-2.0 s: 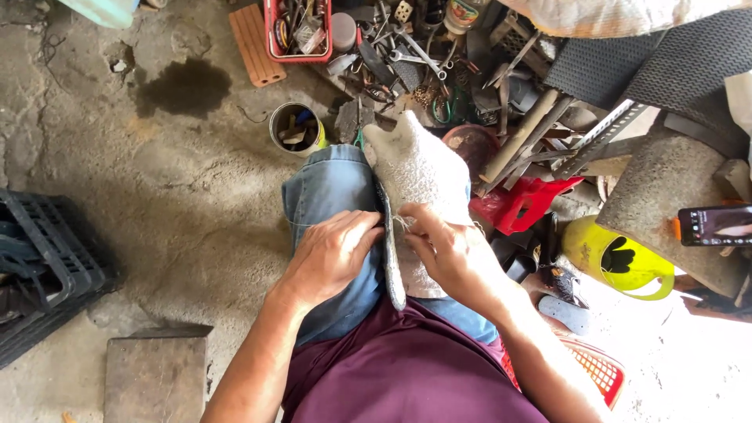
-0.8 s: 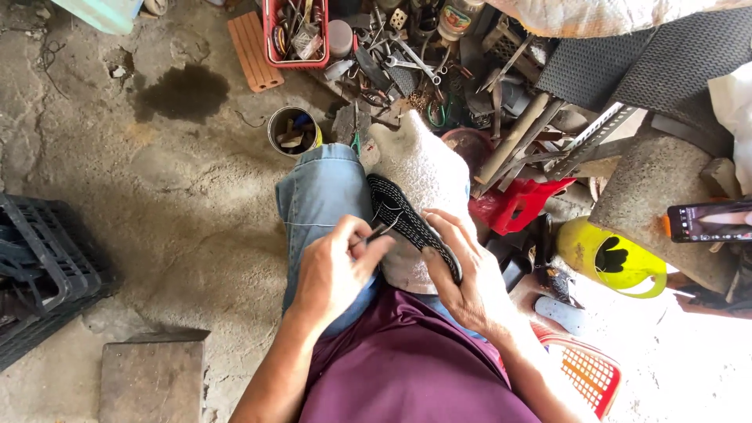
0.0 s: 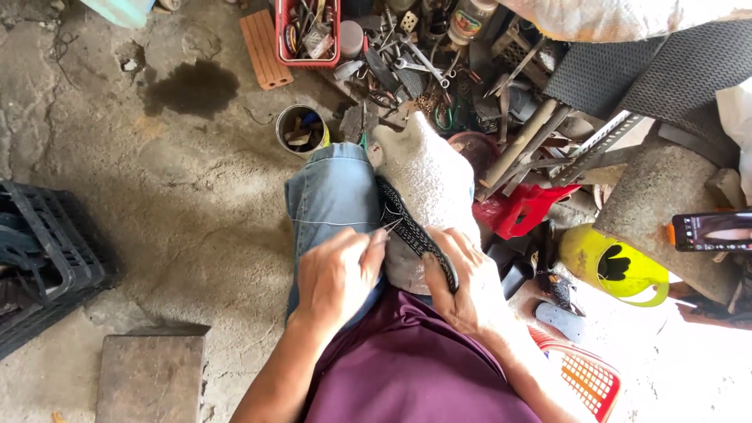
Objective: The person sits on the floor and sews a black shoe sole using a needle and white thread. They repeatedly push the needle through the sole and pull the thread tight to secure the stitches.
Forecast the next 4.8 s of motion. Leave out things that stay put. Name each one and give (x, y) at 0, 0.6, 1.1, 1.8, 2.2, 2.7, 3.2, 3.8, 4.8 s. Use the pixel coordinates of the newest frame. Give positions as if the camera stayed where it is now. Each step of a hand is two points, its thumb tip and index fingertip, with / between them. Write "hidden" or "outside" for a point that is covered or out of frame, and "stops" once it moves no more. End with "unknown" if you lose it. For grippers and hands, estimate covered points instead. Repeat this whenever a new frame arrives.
black shoe sole with white stitching: (415, 233) (420, 235) (383, 248) (397, 246) (412, 238) (418, 236) (423, 232) (445, 217) (441, 216)
sewing needle (hooked awl): (389, 228) hidden hidden (384, 258) hidden hidden hidden (400, 218) (433, 214)
white thread: (353, 226) (372, 232) (360, 227) (333, 238) (335, 237) (341, 237) (344, 237) (413, 220) (344, 232)
left hand: (383, 237)/(365, 266) (330, 261)/(335, 262) (269, 243)/(260, 226) (379, 259)/(390, 243) (393, 255)/(407, 235) (399, 255)/(410, 238) (411, 252)/(422, 237) (381, 249)/(397, 223) (403, 241)/(431, 213)
right hand: (429, 256)/(422, 229) (429, 261)/(429, 235) (500, 219)/(512, 222) (461, 245)/(456, 265) (431, 257)/(426, 252) (483, 294)/(448, 223) (457, 261)/(446, 266) (473, 228)/(465, 253) (472, 230)/(463, 248)

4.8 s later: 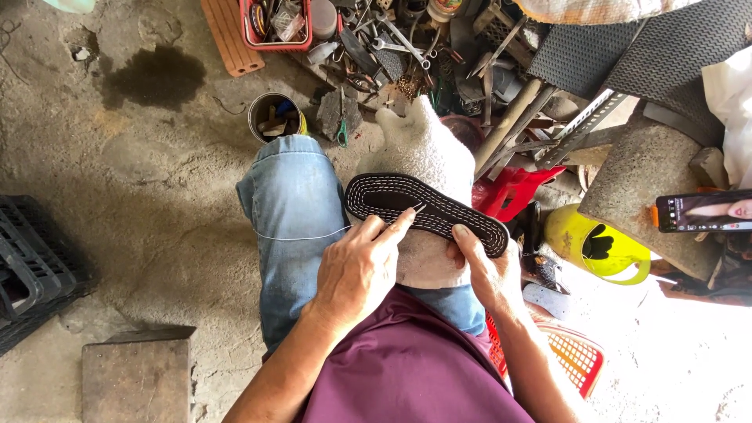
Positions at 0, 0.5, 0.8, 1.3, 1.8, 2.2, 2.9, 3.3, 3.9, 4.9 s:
black shoe sole with white stitching: (425, 211) (407, 228) (401, 226) (390, 229) (371, 244) (374, 245) (360, 246) (409, 229) stops
sewing needle (hooked awl): (417, 210) (393, 218) hidden hidden hidden (382, 219) (386, 226) (388, 230) (400, 229) (383, 241)
white thread: (323, 235) (288, 233) (288, 233) (337, 227) (383, 221) (389, 219) (340, 236) (308, 245) (308, 245) (371, 242)
left hand: (387, 239)/(415, 209) (360, 244)/(390, 222) (360, 237)/(391, 215) (358, 232)/(382, 220) (357, 231)/(357, 240) (368, 232)/(365, 234) (345, 265)/(304, 267) (409, 255)/(372, 246) (398, 235)/(393, 225) (367, 262)/(370, 263)
right hand: (458, 225)/(450, 243) (419, 252)/(421, 233) (413, 259)/(415, 230) (410, 290)/(421, 249) (398, 240)/(396, 231) (398, 230)/(391, 216) (413, 272)/(414, 286) (424, 258)/(429, 219) (428, 247)/(421, 228) (429, 249)/(429, 248)

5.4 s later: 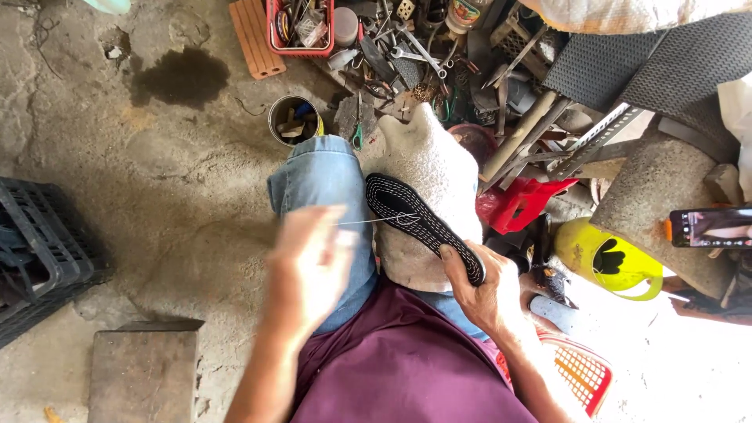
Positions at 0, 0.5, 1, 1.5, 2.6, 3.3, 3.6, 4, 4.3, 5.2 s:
black shoe sole with white stitching: (424, 224) (421, 231) (425, 227) (427, 224) (431, 221) (433, 219) (422, 230) (422, 230) (402, 237) (386, 247)
sewing needle (hooked awl): (409, 232) (415, 228) (418, 228) (421, 227) (429, 224) (428, 223) (413, 229) (400, 229) (390, 230) (393, 227)
white thread: (374, 220) (342, 238) (347, 235) (343, 232) (344, 228) (345, 227) (336, 227) (336, 227) (411, 224) (417, 220)
left hand: (345, 234)/(337, 205) (404, 255)/(415, 237) (407, 250)/(419, 235) (410, 242)/(424, 231) (398, 255)/(420, 227) (398, 254)/(421, 226) (382, 256)/(408, 228) (397, 247)/(418, 222) (377, 243)/(387, 225) (375, 237)/(379, 241)
right hand: (445, 250)/(452, 261) (533, 217)/(523, 237) (448, 280)/(446, 226) (468, 248)/(460, 259) (490, 226)/(466, 229) (464, 244)/(459, 231) (433, 262)/(438, 239) (434, 260)/(437, 232) (437, 272)/(437, 248) (487, 214)/(506, 180)

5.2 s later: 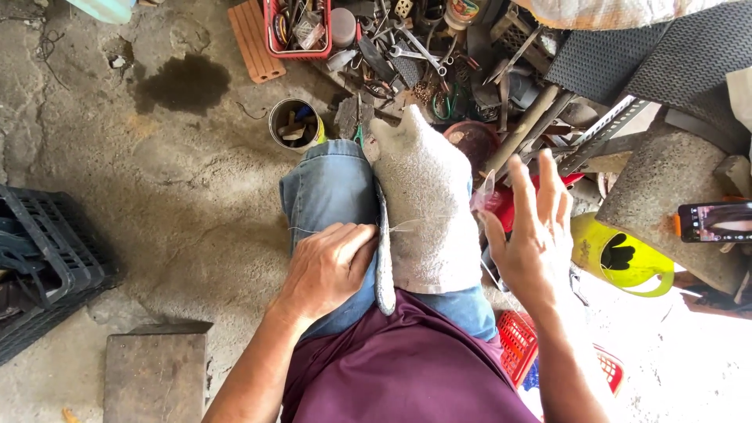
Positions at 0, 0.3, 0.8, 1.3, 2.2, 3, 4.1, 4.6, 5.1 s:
black shoe sole with white stitching: (384, 249) (387, 249) (389, 246) (388, 244) (412, 234) (422, 227) stops
sewing needle (hooked awl): (391, 229) (394, 228) (394, 229) (393, 225) (400, 239) (409, 230) (417, 233) (337, 233) (254, 233)
white thread: (414, 222) (404, 225) (404, 228) (405, 225) (335, 233) (335, 230) (330, 229) (330, 229) (342, 229)
left hand: (373, 240)/(377, 243) (371, 238)/(378, 242) (375, 236)/(380, 240) (380, 236)/(376, 237) (421, 260)/(389, 249) (414, 241)/(409, 234) (406, 224)/(405, 219) (408, 236)/(409, 235) (259, 242)/(256, 247)
right hand: (485, 214)/(504, 179) (419, 237)/(416, 217) (420, 236)/(412, 225) (419, 234)/(416, 199) (470, 294)/(463, 263) (446, 249)/(436, 236) (449, 251)/(451, 260) stops

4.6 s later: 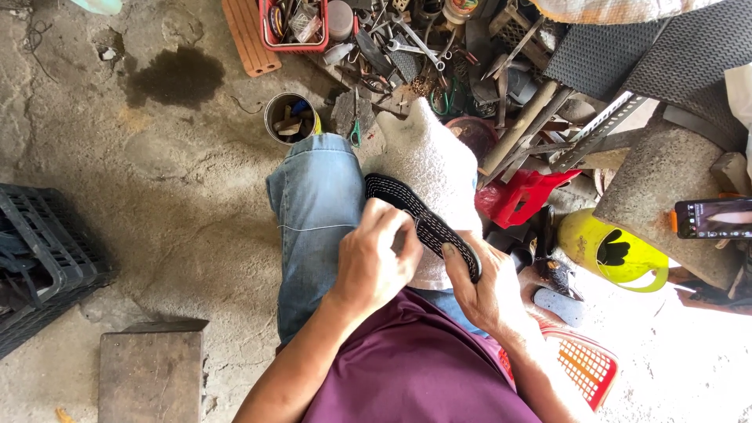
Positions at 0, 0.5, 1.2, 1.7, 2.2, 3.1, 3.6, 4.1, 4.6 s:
sewing needle (hooked awl): (336, 230) (251, 230) (412, 232) (415, 233) (420, 230) (427, 225) (432, 228) (421, 229) hidden
left hand: (408, 233)/(409, 232) (256, 240)/(253, 245) (399, 270)/(412, 242) (401, 260)/(414, 236) (408, 260)/(423, 240) (401, 256)/(420, 230) (405, 257)/(424, 233) (389, 257)/(414, 233) (393, 251)/(417, 227)
right hand: (448, 247)/(450, 257) (447, 249)/(451, 261) (476, 241)/(475, 244) (498, 276)/(472, 255) (457, 262)/(446, 255) (464, 233)/(454, 229) (468, 234)/(459, 226) (444, 251)/(446, 231) (430, 255)/(436, 232)

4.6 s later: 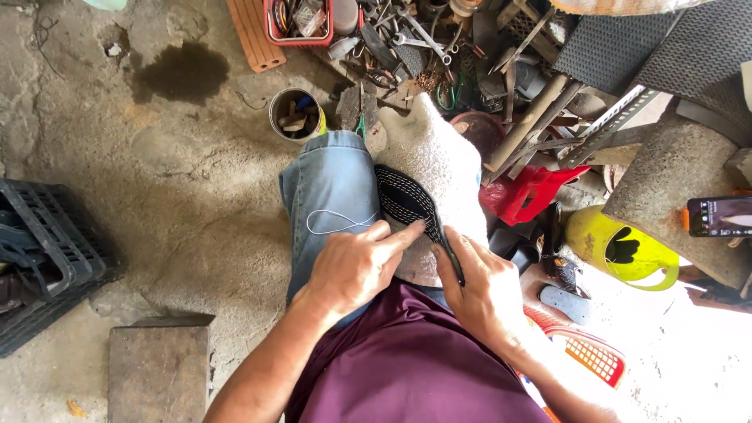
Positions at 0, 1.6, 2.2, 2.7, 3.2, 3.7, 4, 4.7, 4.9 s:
black shoe sole with white stitching: (424, 220) (407, 263) (397, 242) (378, 245) (355, 244) (453, 239) (470, 232) (501, 220) (519, 222)
sewing needle (hooked awl): hidden (341, 246) hidden hidden hidden hidden (394, 234) (420, 243) (427, 245)
white thread: (341, 222) (397, 244) (535, 290) (553, 266) (503, 312) (526, 324) (530, 307) (542, 301) (550, 302)
left hand: (399, 247)/(424, 224) (337, 242)/(324, 216) (362, 233)/(376, 224) (338, 237)/(345, 230) (285, 236)/(266, 232) (390, 249)/(390, 246) (390, 235)/(388, 216) (424, 232)/(428, 233) (441, 233)/(437, 190)
right hand: (437, 252)/(443, 229) (446, 275)/(445, 269) (424, 239)/(420, 229) (425, 239)/(424, 202) (433, 265)/(431, 263) (505, 320)/(491, 277) (455, 257)/(458, 222) (489, 246)/(486, 213) (506, 245)/(502, 215)

